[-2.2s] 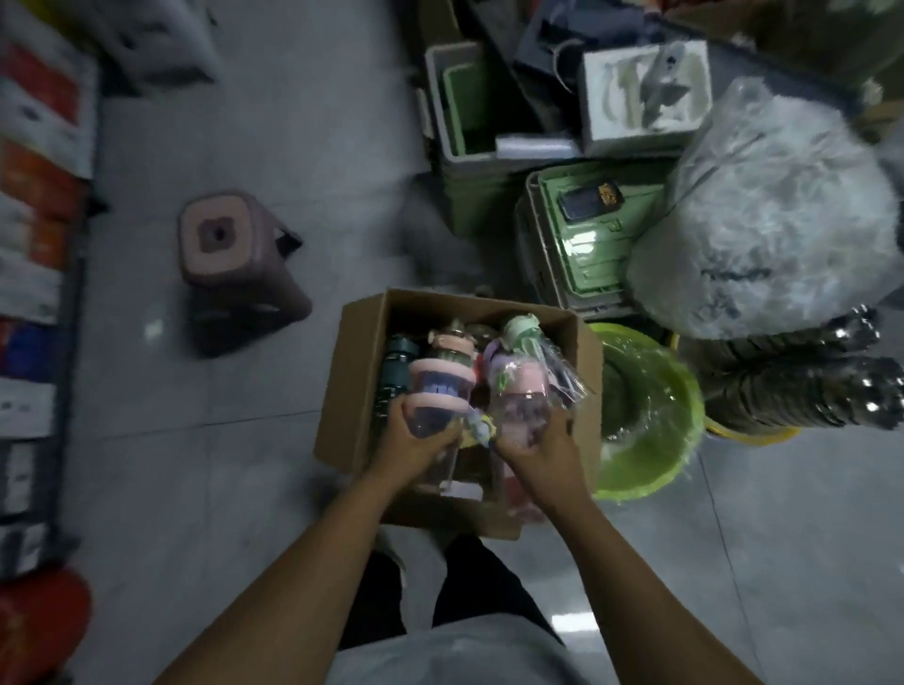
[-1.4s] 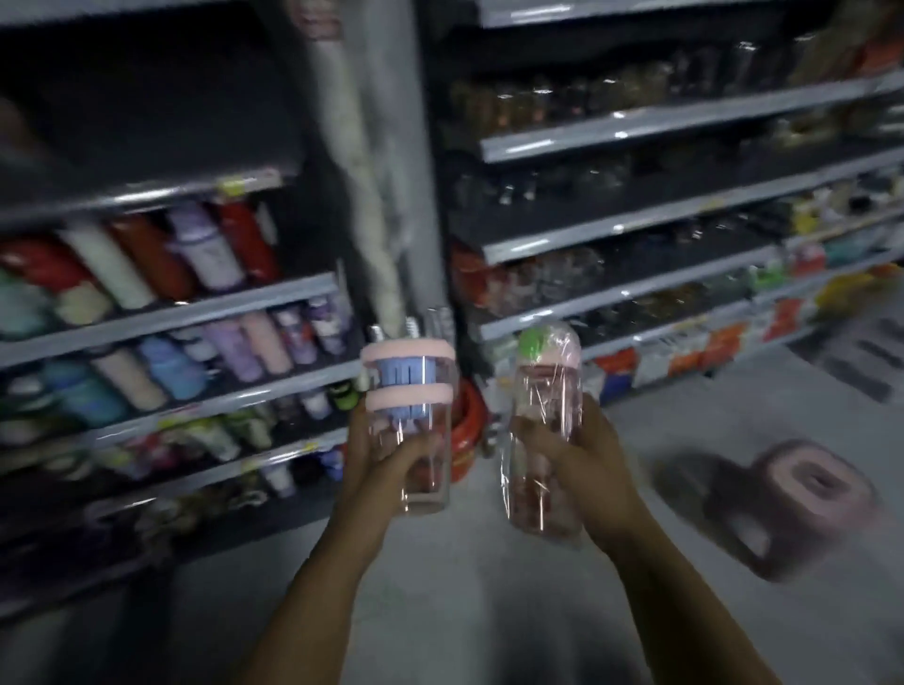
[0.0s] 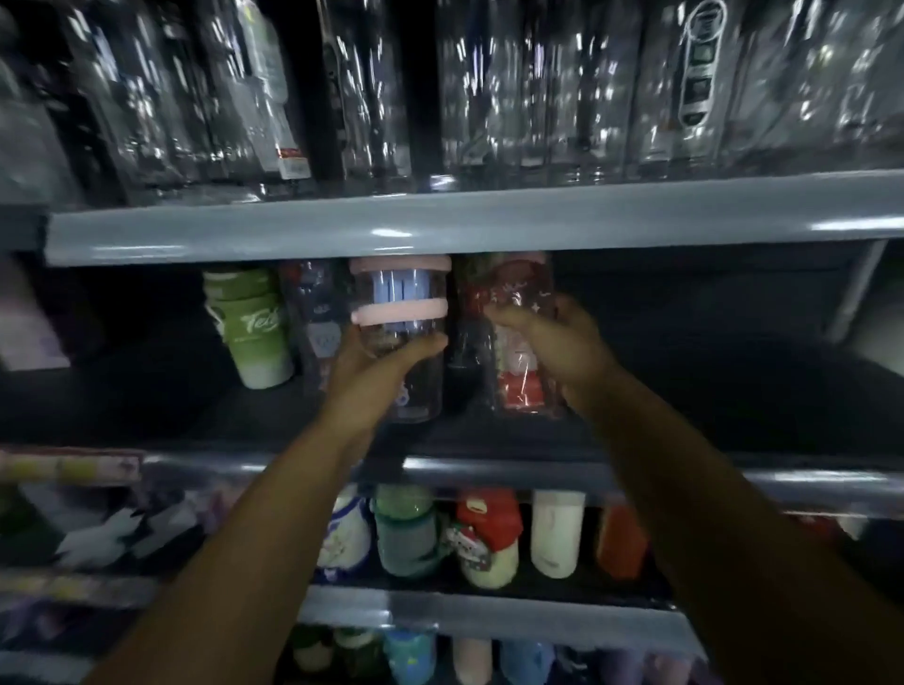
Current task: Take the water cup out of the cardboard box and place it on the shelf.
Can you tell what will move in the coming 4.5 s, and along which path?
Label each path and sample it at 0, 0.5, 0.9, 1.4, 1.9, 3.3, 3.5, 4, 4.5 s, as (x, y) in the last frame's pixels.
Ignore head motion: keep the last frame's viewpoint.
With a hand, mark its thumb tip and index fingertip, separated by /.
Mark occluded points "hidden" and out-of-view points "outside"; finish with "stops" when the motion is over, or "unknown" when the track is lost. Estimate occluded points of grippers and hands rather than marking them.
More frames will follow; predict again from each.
plastic-wrapped pink bottle with green button: (520, 332) (472, 321) (483, 320) (483, 310) stops
left hand: (445, 338)/(403, 311) (430, 349)/(390, 316) (428, 360)/(404, 331) (491, 563)/(496, 519) outside unknown
right hand: (487, 309)/(500, 307) (454, 325)/(471, 309) (456, 348)/(490, 329) (613, 597)/(620, 557) outside unknown

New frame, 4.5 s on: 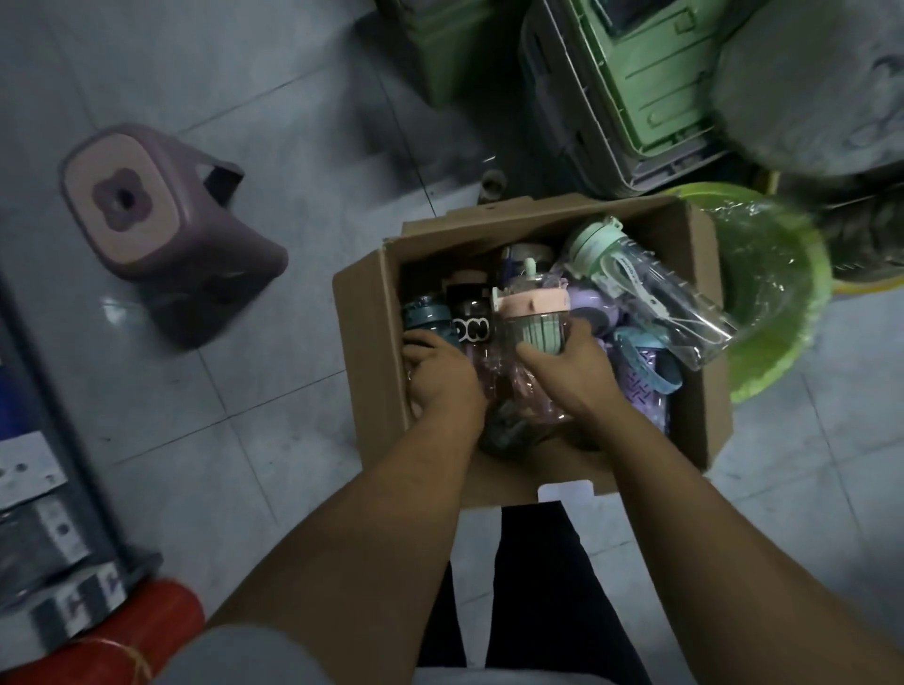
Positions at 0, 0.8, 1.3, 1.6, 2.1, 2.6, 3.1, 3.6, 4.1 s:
dark teal bottle: (431, 343) (434, 347) (421, 435) outside hidden hidden hidden hidden hidden
clear pink bottle with peach lid and green band: (537, 346) (540, 418) (614, 449) outside hidden hidden hidden hidden hidden
left hand: (459, 371)/(399, 330) (474, 385)/(401, 343) (428, 463)/(455, 397) unknown
right hand: (521, 348)/(551, 335) (532, 410)/(554, 381) (638, 419)/(587, 413) outside/(344, 619) unknown

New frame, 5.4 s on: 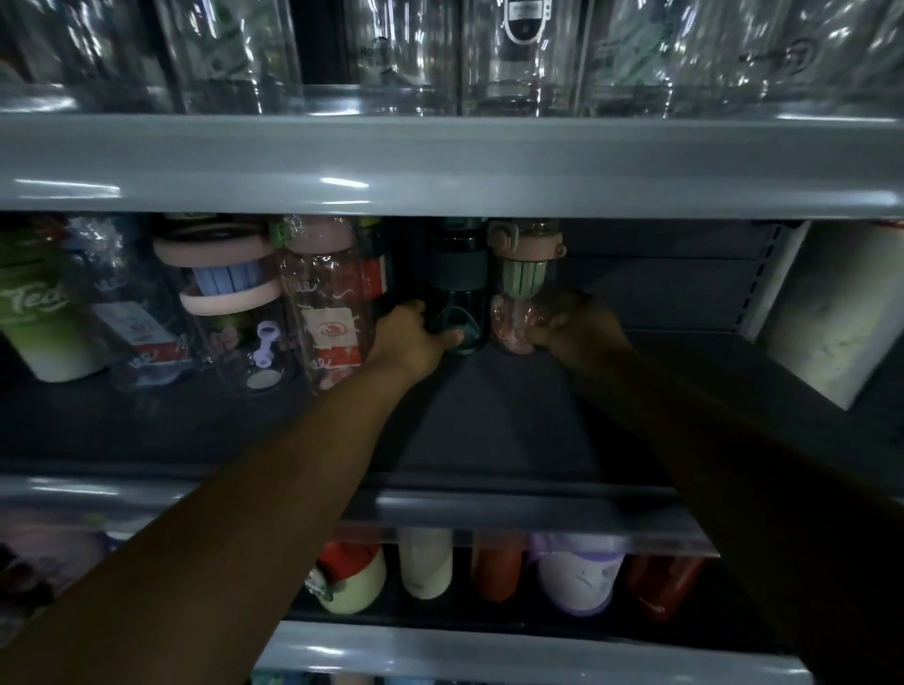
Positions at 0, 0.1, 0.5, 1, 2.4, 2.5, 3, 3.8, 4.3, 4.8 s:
left hand: (462, 336)/(433, 313) (465, 344)/(437, 322) (511, 420)/(501, 374) outside unknown
right hand: (520, 331)/(535, 314) (518, 341)/(534, 320) (599, 393)/(606, 371) outside unknown

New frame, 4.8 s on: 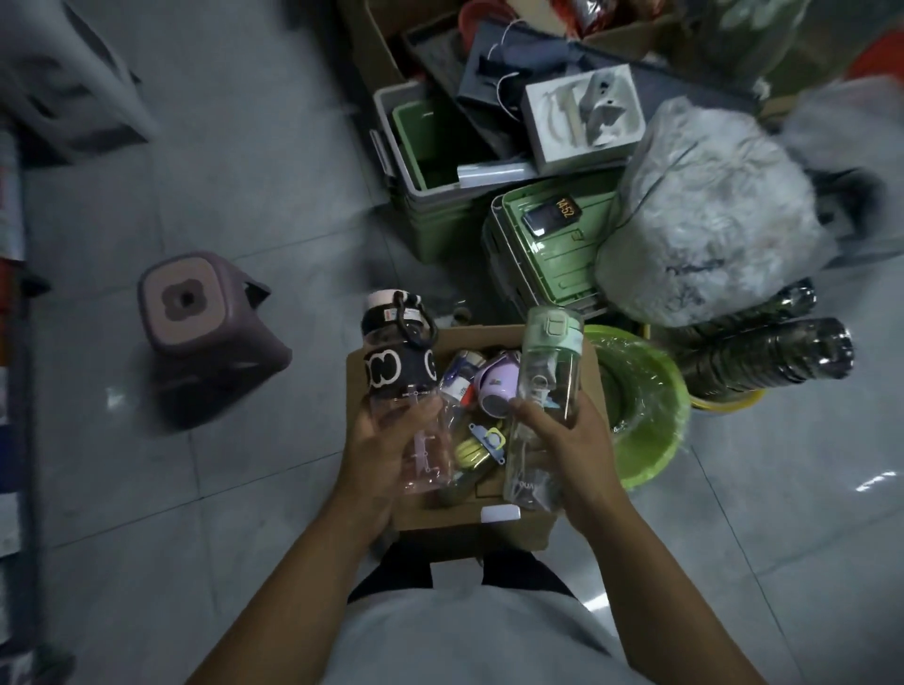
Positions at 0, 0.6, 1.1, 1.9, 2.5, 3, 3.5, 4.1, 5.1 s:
clear pink bottle with black patterned sleeve: (407, 391) (196, 596) hidden hidden hidden hidden hidden hidden hidden
clear bottle with mint green lid: (542, 407) (384, 492) hidden hidden hidden hidden hidden hidden hidden
left hand: (441, 409)/(423, 389) (240, 636)/(207, 582) unknown
right hand: (515, 406)/(532, 386) (343, 550)/(360, 471) unknown

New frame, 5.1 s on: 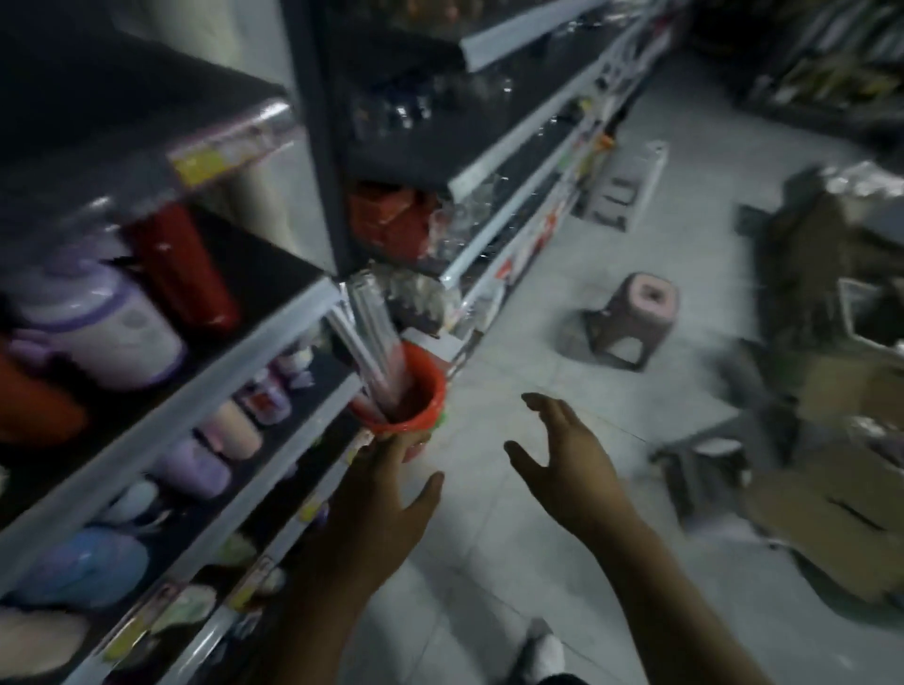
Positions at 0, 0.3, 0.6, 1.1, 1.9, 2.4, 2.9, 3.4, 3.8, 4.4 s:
clear bottle with white lid, blue loop and red label: hidden hidden (854, 433) (854, 433) (854, 433) (857, 435) (891, 407) outside outside outside
lilac flask with strap: hidden outside outside outside outside (877, 472) (903, 453) outside outside outside
left hand: (440, 479)/(431, 441) (685, 458)/(671, 422) (865, 446)/(856, 414) outside outside (875, 446)/(841, 426) outside/(895, 413) outside outside outside
right hand: (505, 442)/(523, 392) (725, 452)/(742, 416) outside outside outside outside outside outside outside outside

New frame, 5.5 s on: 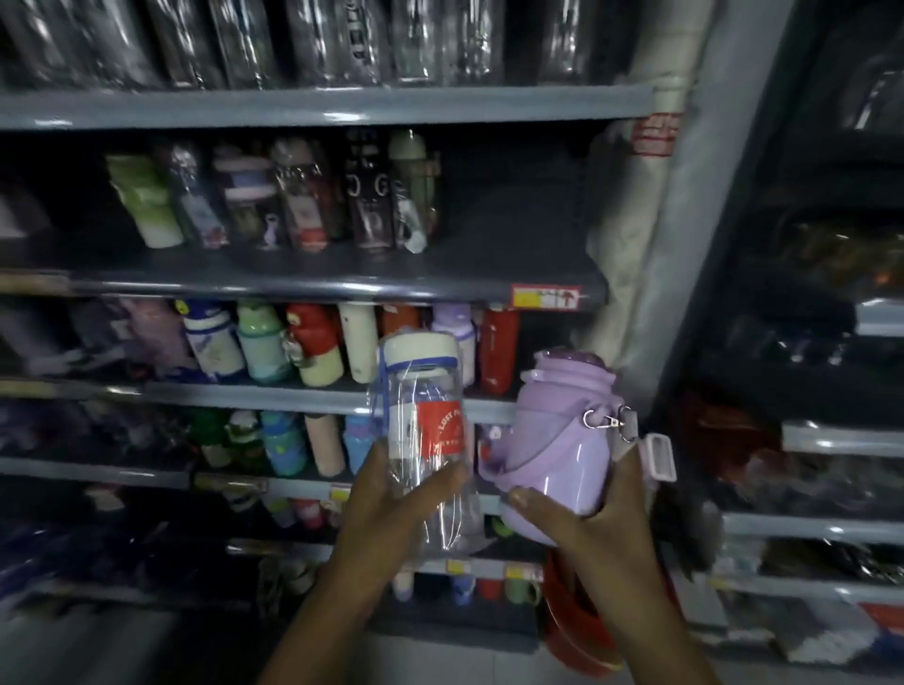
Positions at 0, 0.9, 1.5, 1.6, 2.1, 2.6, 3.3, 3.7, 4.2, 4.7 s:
clear bottle with white lid, blue loop and red label: (428, 441) (449, 194) (470, 192) (469, 195) (463, 193) (464, 187) (452, 181) hidden hidden hidden
lilac flask with strap: (559, 445) (501, 177) (510, 193) (511, 193) (510, 194) (512, 193) (490, 192) hidden hidden hidden
left hand: (472, 481)/(442, 435) (465, 205)/(464, 207) (492, 198)/(453, 184) (480, 210)/(448, 190) (477, 209)/(454, 202) (480, 231)/(476, 227) (534, 346)/(544, 329) (629, 668)/(656, 639) unknown
right hand: (510, 508)/(566, 432) (499, 170)/(524, 181) (496, 202)/(532, 198) (499, 208)/(533, 196) (503, 216)/(532, 193) (513, 225)/(547, 201) (606, 393)/(630, 373) outside unknown

